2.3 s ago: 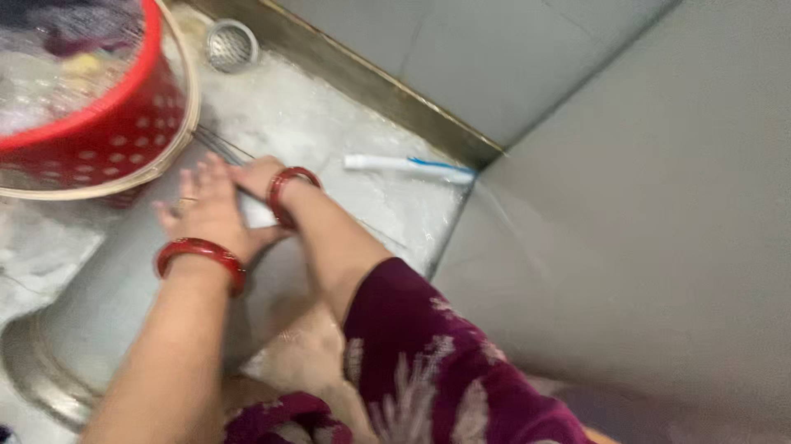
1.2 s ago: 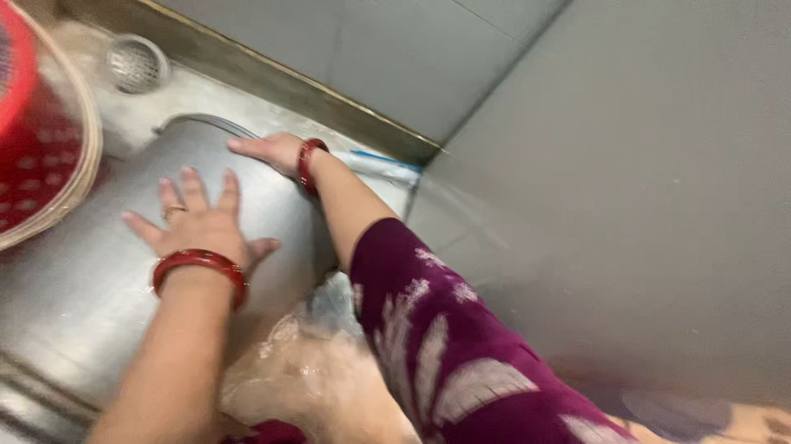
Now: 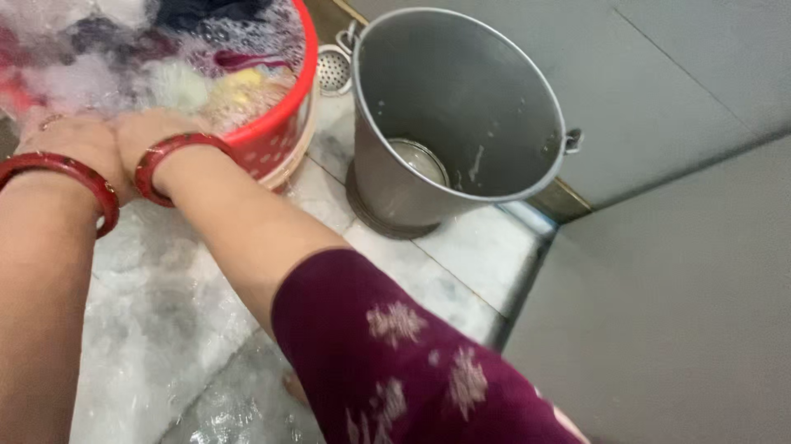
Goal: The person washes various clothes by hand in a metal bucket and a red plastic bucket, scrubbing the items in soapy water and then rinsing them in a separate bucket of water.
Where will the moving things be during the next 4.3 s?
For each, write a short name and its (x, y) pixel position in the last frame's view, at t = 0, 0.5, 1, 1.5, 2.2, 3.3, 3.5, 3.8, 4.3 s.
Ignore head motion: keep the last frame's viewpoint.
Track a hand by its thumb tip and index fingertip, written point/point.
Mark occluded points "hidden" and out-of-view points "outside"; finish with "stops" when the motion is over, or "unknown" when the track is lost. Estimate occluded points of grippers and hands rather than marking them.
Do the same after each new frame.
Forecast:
metal bucket: (445, 123) (445, 123) (445, 123) (460, 121) (151, 59) (120, 72) stops
red plastic bucket: (173, 80) (106, 140) outside outside stops
bundle of wet yellow, green and dark clothes: (210, 68) (210, 68) (210, 68) (210, 68) (210, 68) (135, 365) (149, 377) (95, 385) (68, 408)
left hand: (135, 159)/(108, 113) (109, 251)/(111, 245) (43, 253)/(45, 201) (267, 174)/(287, 108) (142, 202)/(139, 136) (60, 440)/(23, 348) (35, 408)/(36, 371) outside outside
right hand: (125, 165)/(129, 155) (149, 267)/(144, 248) outside (356, 136)/(386, 106) (203, 182)/(186, 168) (122, 392)/(86, 314) (118, 372)/(127, 326) (13, 348)/(0, 302) outside

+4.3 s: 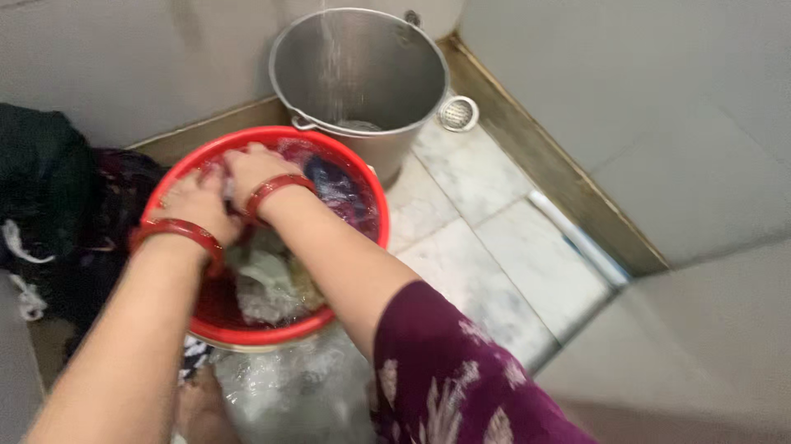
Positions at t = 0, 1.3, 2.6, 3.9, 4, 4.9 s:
bundle of wet yellow, green and dark clothes: (272, 253) (208, 201) (153, 115) (198, 117) (212, 121) (152, 147)
left hand: (245, 218)/(217, 163) (250, 210)/(203, 158) (209, 128)/(183, 132) (175, 122)/(212, 125) (184, 128)/(212, 124) (180, 151)/(154, 166)
right hand: (239, 192)/(231, 165) (265, 157)/(257, 156) (253, 111)/(218, 126) (293, 111)/(234, 102) (289, 109)/(238, 115) (261, 138)/(259, 157)

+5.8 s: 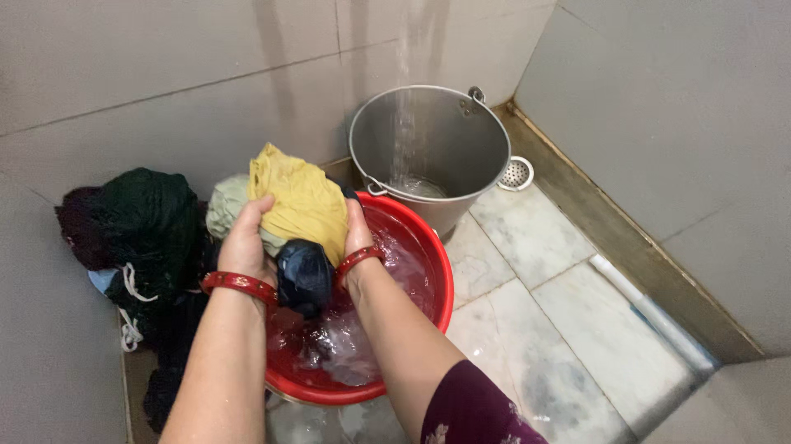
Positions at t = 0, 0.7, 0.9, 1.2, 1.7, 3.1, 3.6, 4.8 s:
bundle of wet yellow, green and dark clothes: (287, 222) (293, 213) (366, 186) (508, 213) (509, 241) (365, 300) stops
left hand: (267, 195)/(283, 184) (287, 186)/(297, 174) (380, 186)/(377, 162) (546, 222)/(524, 205) (548, 248)/(533, 235) (294, 223)/(244, 155) (345, 183)/(327, 112) (515, 119)/(521, 68)
right hand: (348, 193)/(314, 195) (364, 183)/(331, 183) (429, 176)/(395, 172) (567, 216)/(531, 200) (563, 242)/(526, 229) (337, 214)/(328, 144) (380, 164)/(378, 90) (532, 110)/(554, 53)

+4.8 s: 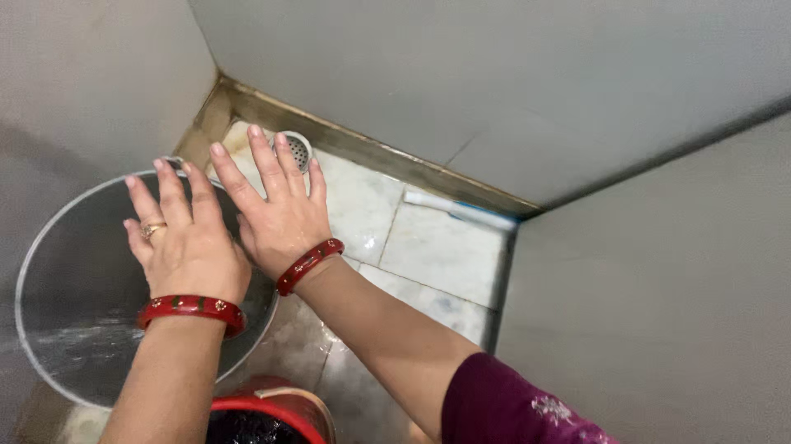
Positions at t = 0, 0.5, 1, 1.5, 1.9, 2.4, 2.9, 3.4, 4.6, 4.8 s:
right hand: (247, 210)/(216, 148) (381, 93)/outside (732, 63)/outside outside outside outside outside outside unknown

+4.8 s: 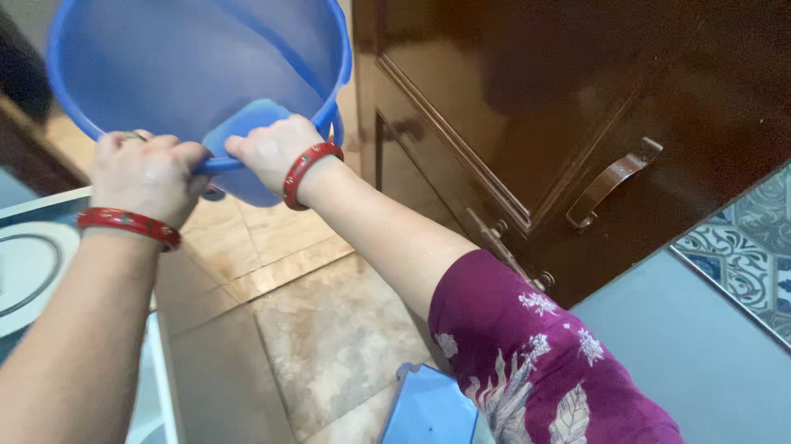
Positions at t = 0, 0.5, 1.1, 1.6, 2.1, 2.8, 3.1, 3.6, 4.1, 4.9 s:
blue plastic bucket: (204, 80) outside hidden hidden hidden hidden hidden hidden outside outside
left hand: (206, 186)/(194, 174) outside unknown
right hand: (246, 161)/(242, 158) outside unknown

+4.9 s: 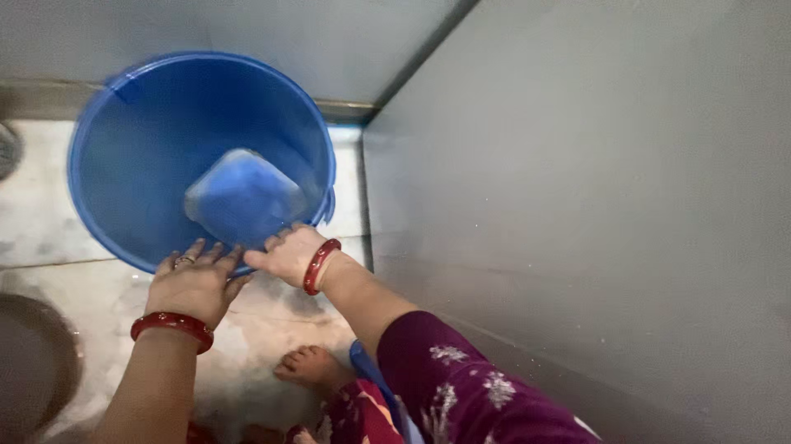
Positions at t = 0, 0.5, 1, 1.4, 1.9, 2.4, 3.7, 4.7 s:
left hand: (251, 275)/(238, 244) (182, 266)/(145, 209) outside outside unknown
right hand: (271, 261)/(262, 258) (198, 252)/(166, 219) outside outside unknown

